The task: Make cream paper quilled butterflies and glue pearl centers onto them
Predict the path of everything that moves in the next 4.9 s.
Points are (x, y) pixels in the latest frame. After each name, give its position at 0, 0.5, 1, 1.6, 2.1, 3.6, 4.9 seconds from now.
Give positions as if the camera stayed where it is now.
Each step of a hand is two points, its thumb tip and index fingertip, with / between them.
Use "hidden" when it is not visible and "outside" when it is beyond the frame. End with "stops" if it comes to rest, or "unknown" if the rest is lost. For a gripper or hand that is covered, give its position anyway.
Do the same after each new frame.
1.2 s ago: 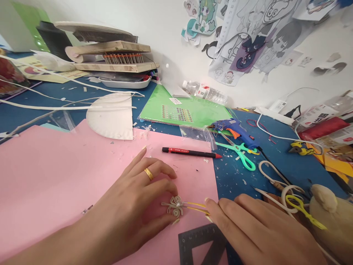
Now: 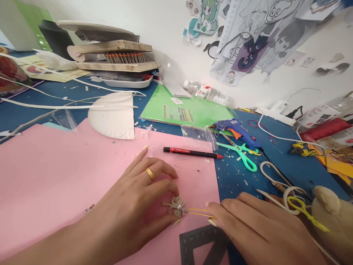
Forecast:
yellow tweezers: (201, 213) (201, 210) (201, 209) (201, 208) (200, 209) (199, 209) (209, 211)
left hand: (178, 204)/(178, 202) (179, 204)/(178, 204) (179, 205)/(177, 203) (178, 205)/(178, 203) (177, 203)/(178, 203) (176, 208)/(178, 205) (177, 207)/(170, 196)
right hand: (229, 220)/(210, 212) (228, 224)/(210, 209) (231, 219)/(210, 208) (227, 214)/(207, 207) (224, 214)/(206, 207) (220, 212)/(203, 208) (236, 222)/(217, 204)

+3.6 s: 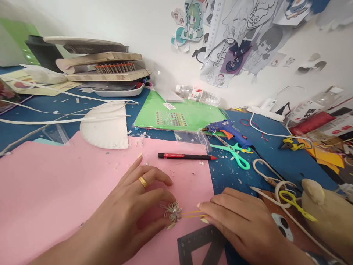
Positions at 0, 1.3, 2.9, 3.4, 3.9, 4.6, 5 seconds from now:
cream quilled butterfly with pearl center: (173, 211) (170, 208) hidden hidden (165, 235) (123, 166) (123, 166)
yellow tweezers: (195, 214) (204, 216) (211, 198) (208, 187) (258, 159) (240, 176) (235, 179)
left hand: (173, 215)/(175, 212) (172, 215)/(166, 204) unknown
right hand: (215, 216)/(199, 213) (228, 225)/(212, 208) (233, 212)/(217, 196) (232, 192)/(217, 188) (266, 166)/(259, 161) (248, 181)/(237, 172) (244, 186)/(233, 176)

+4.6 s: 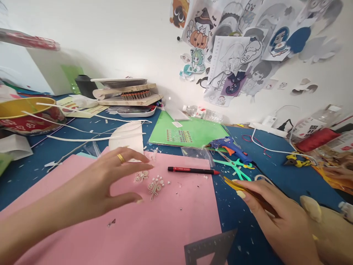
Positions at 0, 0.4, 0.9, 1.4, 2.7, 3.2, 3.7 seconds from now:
cream quilled butterfly: (155, 188) (154, 189) (116, 176) (136, 193) (106, 216) (116, 203) (113, 199)
yellow tweezers: (238, 188) (234, 191) (231, 191) (228, 191) (222, 194) (221, 195) (215, 196)
left hand: (143, 187)/(154, 170) (151, 188)/(157, 185) (121, 172)/(116, 176) (123, 200)/(118, 188) (110, 212)/(97, 221) (116, 192)/(111, 205) (167, 232)/(181, 192)
right hand: (245, 192)/(235, 184) (242, 197)/(233, 188) (237, 197)/(229, 189) (235, 195)/(227, 189) (229, 197)/(221, 192) (229, 198)/(220, 193) (225, 198)/(214, 194)

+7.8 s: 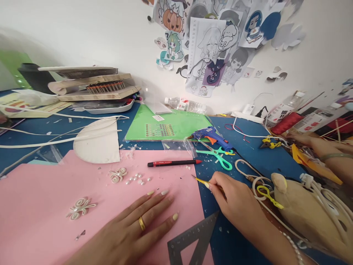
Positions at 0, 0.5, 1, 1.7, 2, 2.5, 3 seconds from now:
yellow tweezers: (204, 183) (205, 178) (202, 182) (191, 194) (182, 208) (185, 196) (195, 185)
right hand: (213, 182)/(215, 193) (213, 181)/(215, 189) (210, 184)/(211, 190) (203, 196)/(200, 197) (194, 211)/(191, 215) (199, 198)/(195, 202) (203, 189)/(203, 194)

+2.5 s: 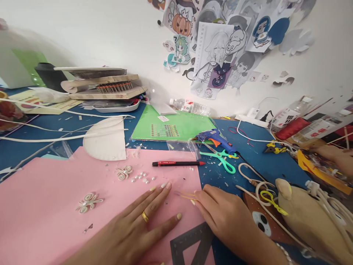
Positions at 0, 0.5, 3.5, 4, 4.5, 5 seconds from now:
yellow tweezers: (189, 197) (198, 187) hidden hidden (235, 197) (235, 197)
long cream paper strip: hidden hidden (225, 191) (196, 208) (170, 240) (179, 238)
left hand: (157, 262)/(175, 221) (157, 258)/(181, 221) (193, 246)/(191, 256) (201, 240)/(200, 255) (184, 208)/(195, 232) (190, 230)/(189, 246)
right hand: (203, 199)/(198, 203) (207, 191)/(206, 196) (206, 221)/(195, 214) (193, 202)/(192, 212) (191, 204)/(178, 198) (199, 201)/(173, 202)

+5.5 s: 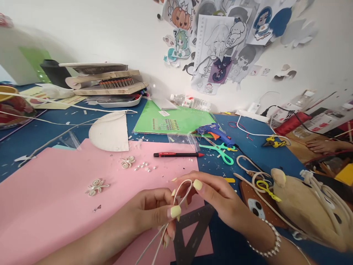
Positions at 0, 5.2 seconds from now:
left hand: (187, 206)/(178, 220) (184, 218)/(178, 229)
right hand: (192, 186)/(176, 187) (215, 185)/(207, 179)

